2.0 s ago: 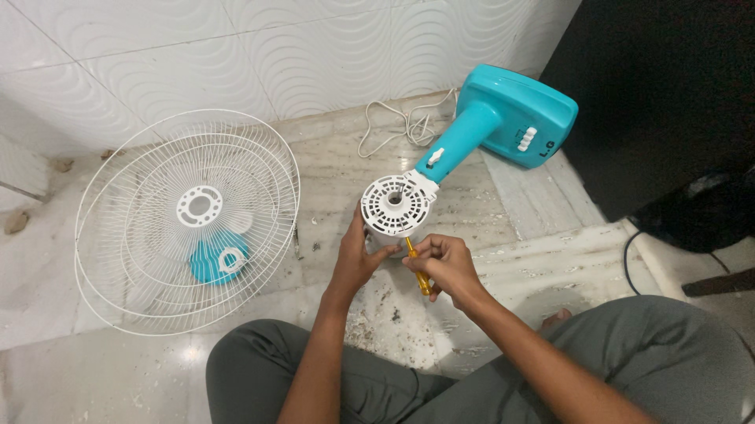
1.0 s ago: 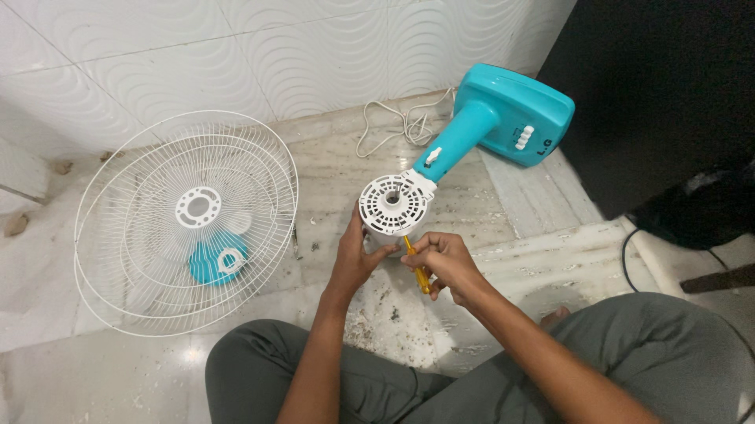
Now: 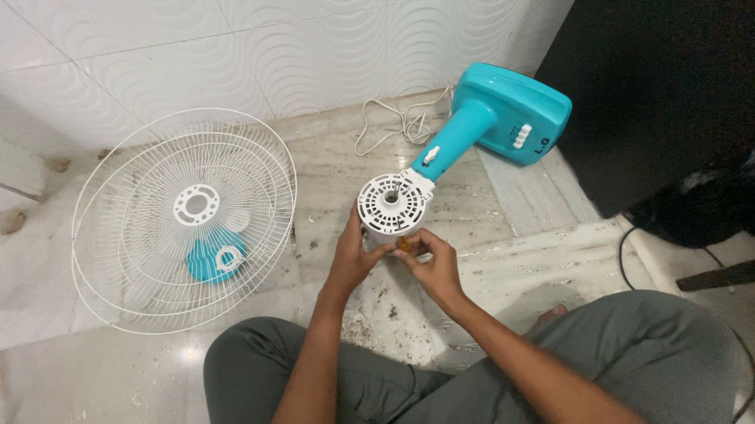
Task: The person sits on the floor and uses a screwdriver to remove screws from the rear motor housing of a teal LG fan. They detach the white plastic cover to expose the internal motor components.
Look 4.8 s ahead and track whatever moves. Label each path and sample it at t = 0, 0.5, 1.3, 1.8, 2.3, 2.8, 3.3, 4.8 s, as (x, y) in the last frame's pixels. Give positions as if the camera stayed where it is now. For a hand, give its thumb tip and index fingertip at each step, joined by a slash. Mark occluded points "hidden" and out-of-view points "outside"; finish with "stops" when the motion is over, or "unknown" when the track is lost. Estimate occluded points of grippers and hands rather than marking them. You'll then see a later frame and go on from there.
yellow-handled screwdriver: (405, 245) (401, 254) (405, 262) (410, 264) (411, 257) (413, 255) (441, 234) (439, 223)
left hand: (396, 246)/(364, 194) (395, 247)/(362, 194) (394, 247)/(363, 196) (397, 248)/(364, 196) (396, 248)/(364, 197) (396, 250)/(360, 195) (399, 242)/(360, 188) (408, 255)/(363, 195)
right hand: (396, 252)/(404, 247) (396, 262)/(404, 258) (391, 261)/(401, 256) (397, 259)/(407, 259) (400, 251)/(407, 251) (410, 266)/(416, 261) (435, 233)/(433, 230) (423, 221)/(423, 227)

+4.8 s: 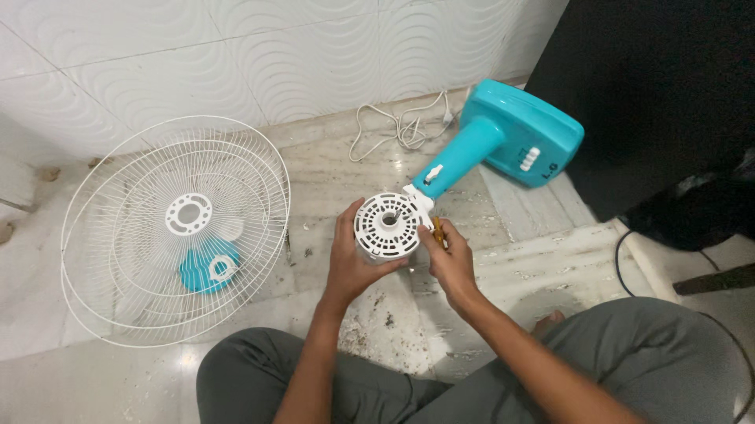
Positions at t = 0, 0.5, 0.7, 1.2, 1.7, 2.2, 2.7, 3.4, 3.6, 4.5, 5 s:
teal LG table fan body with white motor housing: (462, 157) (493, 218) (492, 218) (486, 220) stops
yellow-handled screwdriver: (438, 230) (422, 245) (445, 210) (427, 189) (419, 203) (422, 203) (409, 207) (399, 207) (399, 207) (401, 204) (404, 198)
left hand: (407, 263)/(360, 201) (387, 263)/(351, 191) (404, 262)/(353, 192) (393, 266)/(356, 201) (391, 268)/(353, 205) (390, 266)/(350, 204) (397, 267)/(344, 205) (397, 269)/(342, 202) stops
right hand: (421, 228)/(421, 234) (422, 243)/(412, 260) (450, 214)/(446, 211) (425, 203)/(418, 197) (417, 213)/(409, 209) (419, 213)/(409, 208) (408, 215)/(398, 212) (399, 215)/(389, 213) (399, 215)/(388, 214) (398, 217)/(386, 212) (401, 210)/(389, 204)

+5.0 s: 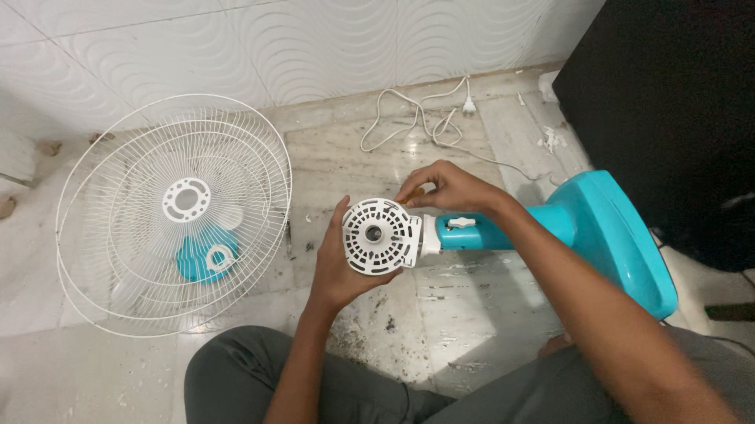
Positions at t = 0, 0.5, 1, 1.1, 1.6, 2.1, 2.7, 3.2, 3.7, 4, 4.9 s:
teal LG table fan body with white motor housing: (500, 231) (502, 231) (500, 232) (501, 232) (499, 232) (501, 231) (500, 228) (512, 230) (516, 231) stops
yellow-handled screwdriver: (413, 196) (420, 189) (417, 193) (417, 193) (413, 201) (416, 197) (422, 175) (407, 191) (410, 196) stops
left hand: (400, 271)/(345, 193) (404, 273)/(352, 196) (403, 273)/(358, 200) (402, 273)/(357, 200) (403, 272)/(356, 198) (405, 270)/(355, 195) (402, 261)/(352, 199) (408, 281)/(372, 209) (410, 284)/(372, 209) (409, 286)/(373, 210) (409, 286)/(379, 211)
right hand: (409, 208)/(396, 200) (416, 203)/(403, 196) (417, 199)/(403, 195) (419, 200)/(404, 196) (412, 212)/(402, 204) (419, 210)/(409, 203) (421, 179)/(411, 172) (408, 198)/(397, 191) (414, 203)/(401, 197) (409, 208)/(396, 202) (411, 210)/(398, 203)

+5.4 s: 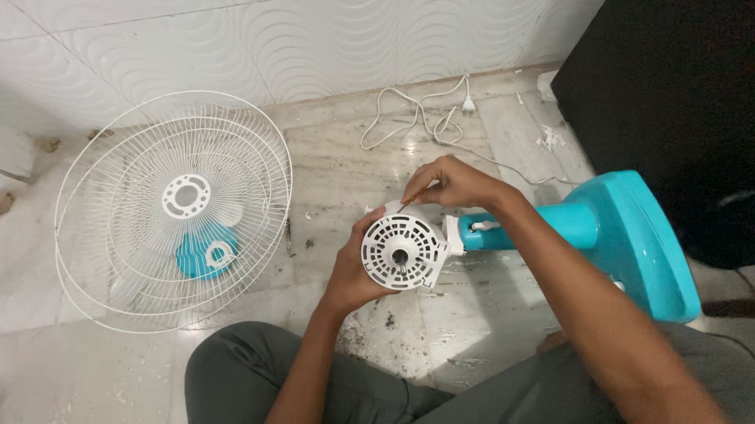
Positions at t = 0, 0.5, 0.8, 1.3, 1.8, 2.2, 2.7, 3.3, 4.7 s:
yellow-handled screwdriver: (416, 194) (437, 194) (437, 184) (425, 185) (416, 193) (414, 192) (418, 188) (409, 191) (416, 187)
left hand: (413, 287)/(382, 209) (410, 285)/(382, 207) (406, 274)/(373, 202) (406, 276)/(375, 202) (408, 279)/(375, 204) (408, 278)/(375, 204) (408, 279)/(375, 204) (408, 278)/(376, 202) (418, 267)/(374, 202)
right hand: (415, 206)/(403, 202) (436, 210)/(418, 211) (427, 197)/(410, 194) (420, 193)/(402, 187) (410, 206)/(391, 203) (406, 205)/(388, 203) (416, 199)/(393, 200) (419, 204)/(394, 201) (401, 199)/(387, 193)

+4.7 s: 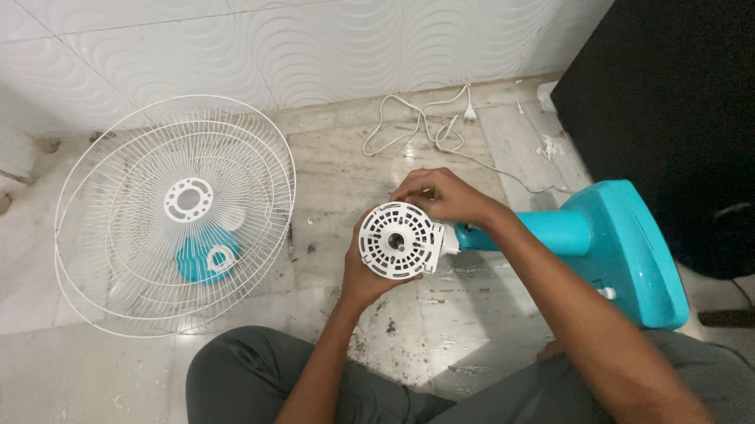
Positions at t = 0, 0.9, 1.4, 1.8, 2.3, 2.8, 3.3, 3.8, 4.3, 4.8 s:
teal LG table fan body with white motor housing: (523, 233) (524, 232) (525, 232) (521, 231) (515, 233) (508, 218) (441, 147) (423, 143) stops
yellow-handled screwdriver: (420, 193) (429, 172) (432, 165) (424, 185) (500, 157) (466, 268) (439, 210) (433, 222) (504, 188) (469, 257)
left hand: (421, 273)/(378, 207) (420, 272)/(384, 211) (421, 275)/(385, 210) (422, 263)/(386, 202) (422, 255)/(385, 204) (411, 255)/(364, 219) (405, 275)/(349, 225) (412, 281)/(376, 218) (471, 280)/(402, 223) (433, 271)/(436, 234)
right hand: (405, 204)/(391, 198) (430, 209)/(400, 198) (432, 206)/(403, 195) (426, 196)/(415, 188) (504, 158)/(493, 161) (475, 215)/(474, 226) (422, 198)/(430, 172) (412, 193)/(409, 179) (491, 178)/(492, 180) (460, 262)/(473, 248)

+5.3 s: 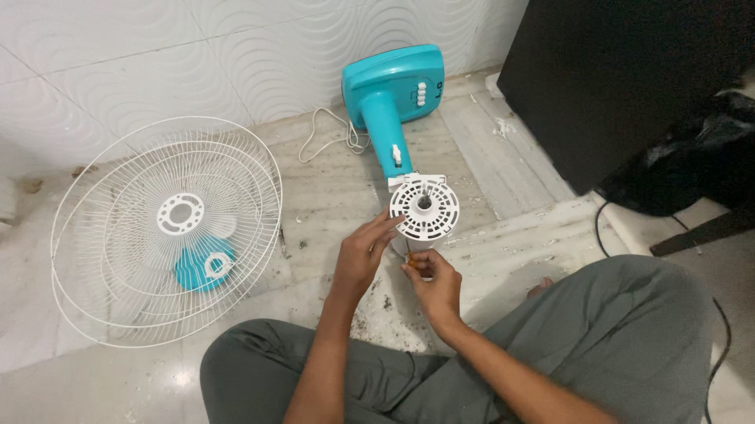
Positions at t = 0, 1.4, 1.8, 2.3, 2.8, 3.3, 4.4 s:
yellow-handled screwdriver: (412, 256) (405, 267) (405, 265) (411, 253) (409, 251) (411, 262) (433, 253)
left hand: (396, 236)/(402, 213) (405, 239)/(400, 214) (404, 239)/(402, 214) (401, 238)/(397, 214) (398, 235)/(391, 212) (400, 233)/(394, 208) (410, 245)/(408, 211)
right hand: (405, 266)/(412, 259) (404, 269)/(400, 262) (405, 265)/(402, 256) (409, 259)/(408, 249) (406, 253)/(405, 244) (409, 256)/(404, 251) (423, 252)/(422, 259)

